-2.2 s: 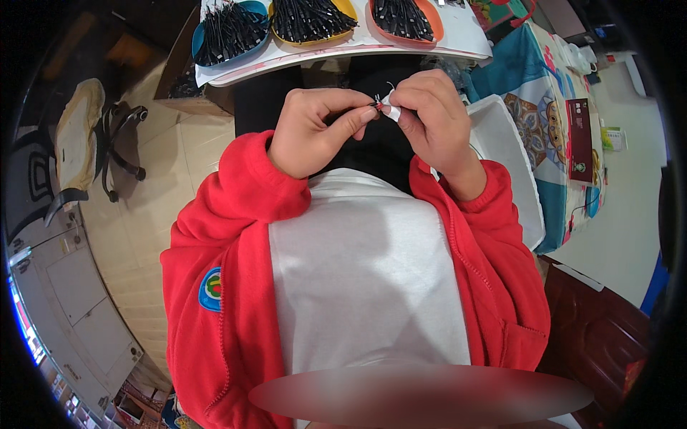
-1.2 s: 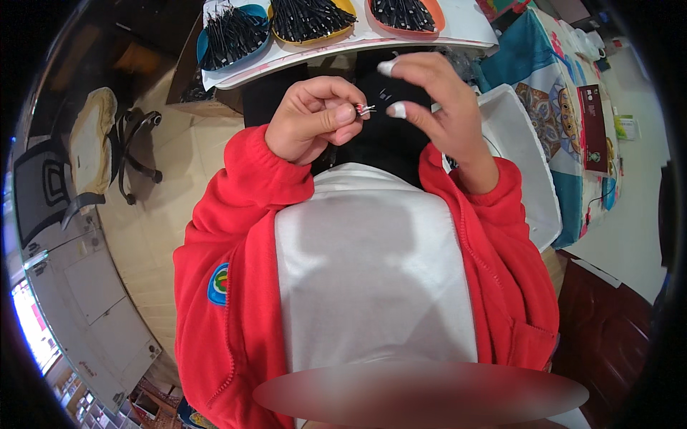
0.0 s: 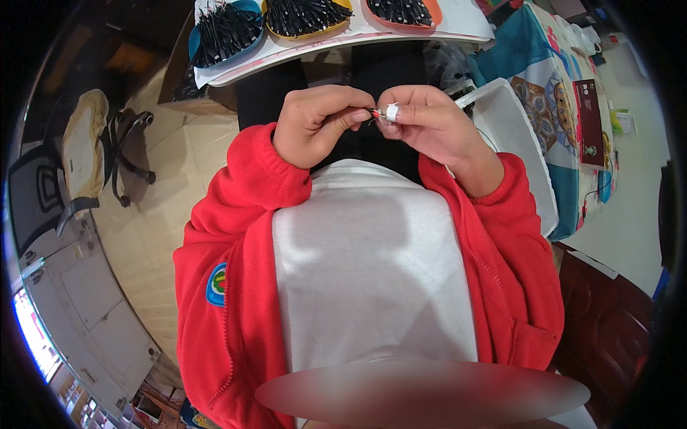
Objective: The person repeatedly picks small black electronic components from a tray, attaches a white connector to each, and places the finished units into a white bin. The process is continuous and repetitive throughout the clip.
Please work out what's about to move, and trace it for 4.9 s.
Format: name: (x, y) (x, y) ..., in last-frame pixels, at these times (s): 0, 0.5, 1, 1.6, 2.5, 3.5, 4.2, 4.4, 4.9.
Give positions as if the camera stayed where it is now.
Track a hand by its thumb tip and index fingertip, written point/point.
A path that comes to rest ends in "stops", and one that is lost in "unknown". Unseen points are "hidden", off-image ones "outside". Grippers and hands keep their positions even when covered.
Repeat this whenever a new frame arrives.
black multi-head USB cable bundle: (374, 114) (377, 99) (370, 42) outside (262, 58) (220, 10) (234, 91) (234, 93) (216, 48)
left hand: (361, 114)/(368, 111) (362, 97)/(376, 100) (353, 45)/(370, 41) outside outside outside outside outside outside
right hand: (388, 111)/(378, 114) (384, 101)/(392, 86) (382, 39)/(380, 31) outside (371, 19)/(361, 9) (367, 37)/(357, 29) (362, 40)/(353, 31) (363, 39)/(353, 30) (362, 31)/(351, 23)

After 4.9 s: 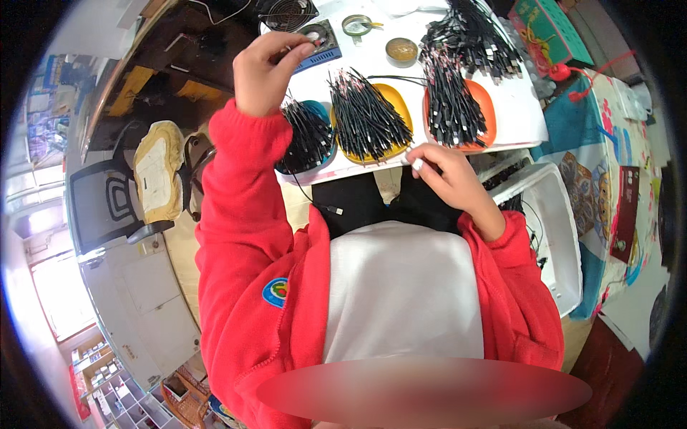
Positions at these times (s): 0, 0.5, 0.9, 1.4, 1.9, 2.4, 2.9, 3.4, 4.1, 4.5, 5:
black multi-head USB cable bundle: (296, 180) (458, 240) (565, 211) hidden hidden hidden hidden hidden hidden hidden hidden
black cable bundle with stripped wire ends: hidden hidden hidden hidden hidden (281, 113) (330, 179) (363, 175) (380, 157) (380, 163) (378, 162)
short black connector cable: hidden hidden hidden hidden hidden (391, 102) (390, 161) (376, 155) hidden hidden hidden
left hand: (307, 48)/(304, 42) (435, 168)/(446, 132) (339, 145)/(346, 130) (291, 130)/(284, 131) (320, 170)/(322, 161) (285, 116)/(278, 110) (319, 133)/(335, 128) (353, 146)/(364, 143) (375, 163)/(384, 153) (371, 168)/(384, 165) (369, 167)/(378, 164)
right hand: (419, 166)/(410, 155) (500, 226)/(486, 218) (559, 232)/(556, 240) (531, 199)/(533, 206) (447, 155)/(449, 154) (397, 101)/(405, 101) (389, 136)/(393, 133) (383, 166)/(383, 164) (393, 153)/(393, 142) (393, 157)/(391, 154) (390, 164)/(389, 155)

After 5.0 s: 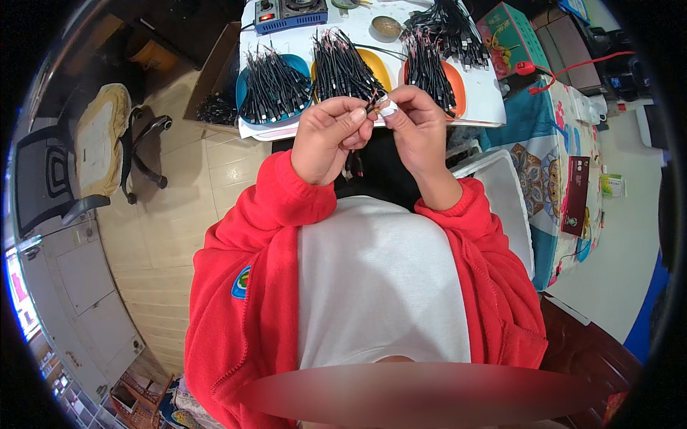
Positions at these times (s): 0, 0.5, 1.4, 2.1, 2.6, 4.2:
black cable bundle with stripped wire ends: (370, 107) (370, 113) (390, 107) (365, 114) (392, 84) (401, 104)
short black cable with silver plug: hidden hidden (435, 62) (397, 74) hidden hidden
left hand: (360, 111)/(369, 110) (358, 118)/(372, 120) (382, 109)/(389, 108) (362, 68)/(375, 68) (387, 87)/(394, 83) (394, 107)/(404, 111)
right hand: (384, 108)/(383, 101) (384, 108)/(377, 99) (441, 59)/(443, 60) (407, 100)/(406, 101) (414, 98)/(410, 89) (414, 101)/(403, 97)

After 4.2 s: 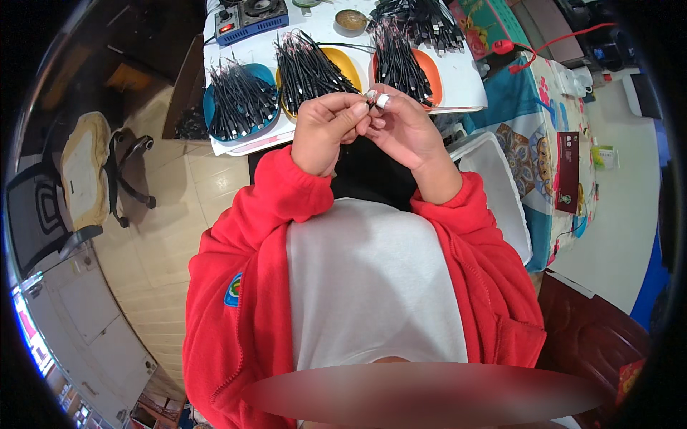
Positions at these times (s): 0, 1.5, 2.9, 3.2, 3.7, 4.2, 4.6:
black cable bundle with stripped wire ends: (369, 102) (348, 103) (355, 138) (381, 148) (389, 162) (389, 174) (394, 185)
long black USB cable: hidden (440, 7) (377, 129) hidden hidden hidden hidden
left hand: (362, 107)/(373, 109) (343, 110)/(354, 111) (346, 145)/(357, 138) (372, 158)/(377, 146) (382, 168)/(387, 163) (379, 175)/(391, 172) (382, 189)/(393, 182)
right hand: (383, 98)/(371, 95) (448, 15)/(452, 19) (397, 130)/(385, 111) (392, 152)/(399, 144) (400, 168)/(409, 162) (413, 173)/(404, 164) (416, 182)/(395, 169)

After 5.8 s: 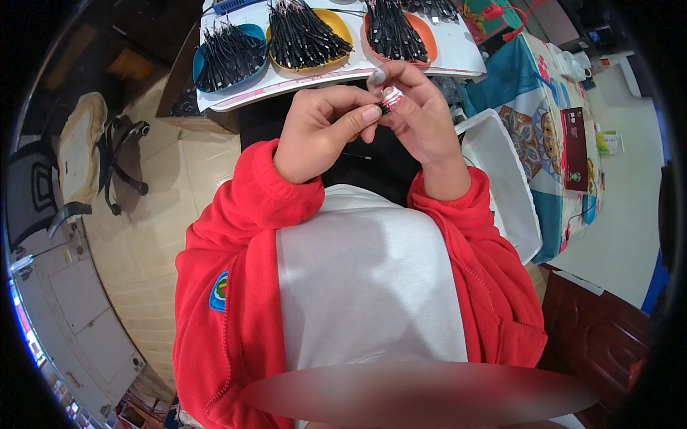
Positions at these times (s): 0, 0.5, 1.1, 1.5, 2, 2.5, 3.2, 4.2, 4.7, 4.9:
black cable bundle with stripped wire ends: (383, 107) (381, 102) (356, 119) (361, 117) (360, 112) (359, 114) (355, 136) (345, 128) stops
left hand: (374, 111)/(384, 112) (373, 111)/(381, 113) (347, 124)/(354, 130) (352, 121)/(357, 131) (343, 125)/(350, 111) (342, 126)/(354, 116) (346, 139)/(358, 139) (333, 132)/(342, 124) (333, 127)/(342, 119) (332, 125)/(345, 118)
right hand: (392, 93)/(378, 74) (390, 85)/(385, 72) (405, 89)/(403, 74) (382, 119)/(381, 105) (380, 119)/(374, 107) (368, 118)/(364, 116) (379, 132)/(375, 116) (363, 124)/(360, 112) (368, 125)/(365, 104) (369, 124)/(372, 112)

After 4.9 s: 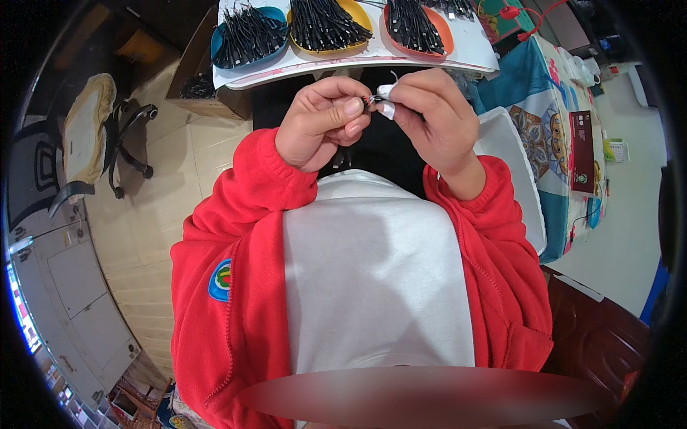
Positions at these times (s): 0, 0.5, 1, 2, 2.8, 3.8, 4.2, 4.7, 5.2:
black cable bundle with stripped wire ends: (369, 103) (374, 105) (381, 118) (377, 39) (282, 78) (278, 72) (278, 87) (273, 91) (270, 63)
left hand: (354, 102)/(368, 96) (363, 106)/(369, 102) (369, 117)/(384, 119) (361, 50)/(369, 39) outside outside outside outside outside
right hand: (390, 104)/(396, 91) (394, 104)/(383, 101) (394, 116)/(398, 109) (389, 49)/(393, 35) (469, 47)/(461, 42) (457, 43)/(451, 44) (457, 43)/(450, 44) (456, 43)/(450, 45) (470, 53)/(462, 52)

